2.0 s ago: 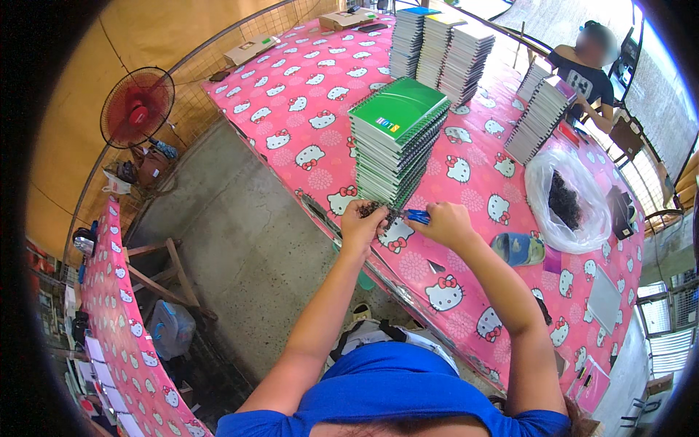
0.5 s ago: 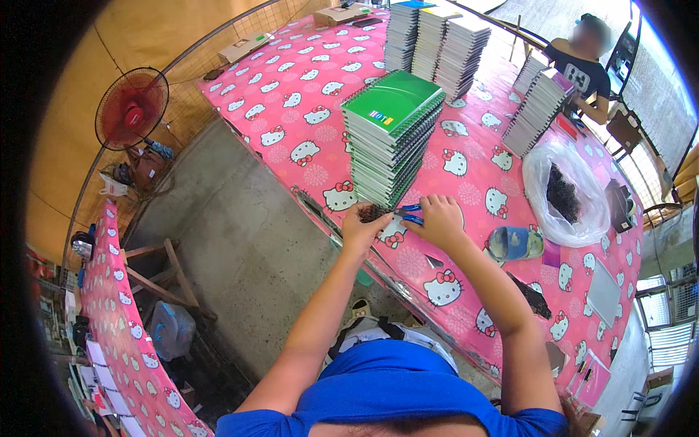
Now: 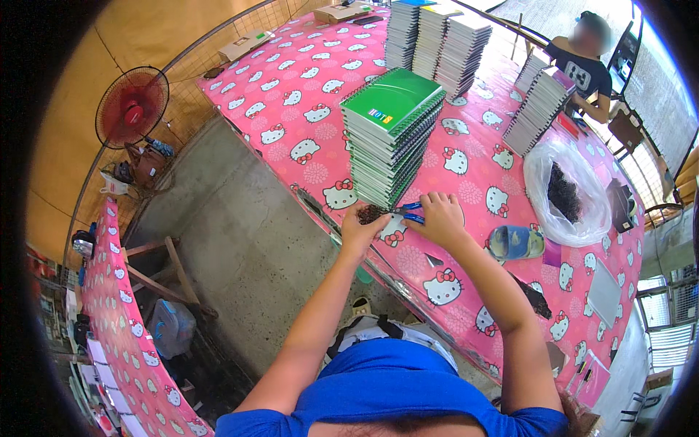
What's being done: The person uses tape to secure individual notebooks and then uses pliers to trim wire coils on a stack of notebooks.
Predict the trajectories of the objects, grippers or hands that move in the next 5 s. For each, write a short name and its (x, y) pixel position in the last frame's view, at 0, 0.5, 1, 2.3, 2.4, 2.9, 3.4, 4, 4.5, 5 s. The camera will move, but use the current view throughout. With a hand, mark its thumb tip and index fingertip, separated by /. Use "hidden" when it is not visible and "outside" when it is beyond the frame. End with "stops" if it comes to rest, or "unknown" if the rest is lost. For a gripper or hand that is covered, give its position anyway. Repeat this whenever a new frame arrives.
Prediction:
blue-handled pliers: (410, 211) (407, 215) (407, 220) (404, 217) (403, 217) (486, 256) (570, 322) (450, 190) (417, 164) (412, 164)
bunch of black wire coil clippings: (370, 213) (368, 216) (359, 218) (372, 218) (372, 218) (429, 235) hidden hidden hidden hidden
left hand: (385, 215)/(371, 207) (384, 217)/(368, 208) (377, 217)/(363, 211) (383, 223)/(369, 211) (382, 222)/(368, 211) (445, 235)/(436, 232) (584, 172)/(559, 178) (441, 117)/(437, 72) (430, 123)/(437, 84) (412, 124)/(434, 82)
right hand: (406, 220)/(426, 204) (404, 221)/(425, 208) (405, 229)/(426, 217) (403, 224)/(420, 209) (401, 226)/(418, 214) (477, 263)/(489, 257) (561, 317)/(567, 316) (442, 200)/(450, 180) (412, 165)/(413, 163) (406, 171)/(413, 156)

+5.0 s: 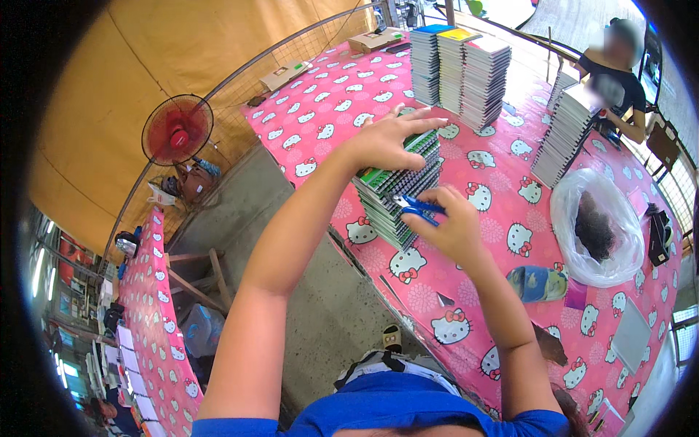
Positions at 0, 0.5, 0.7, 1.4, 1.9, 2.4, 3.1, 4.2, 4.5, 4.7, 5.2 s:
blue-handled pliers: (417, 208) (412, 213) (419, 216) (411, 208) (418, 214) (419, 214) (424, 214) (424, 225) (419, 219) (427, 231) (422, 225)
right hand: (409, 215)/(420, 199) (406, 226)/(420, 202) (414, 224)/(430, 203) (406, 219)/(421, 198) (409, 224)/(425, 201) (413, 223)/(423, 206) (418, 224)/(431, 208) (418, 238)/(432, 214) (415, 229)/(429, 206) (416, 220)/(424, 223) (417, 231)/(430, 213)

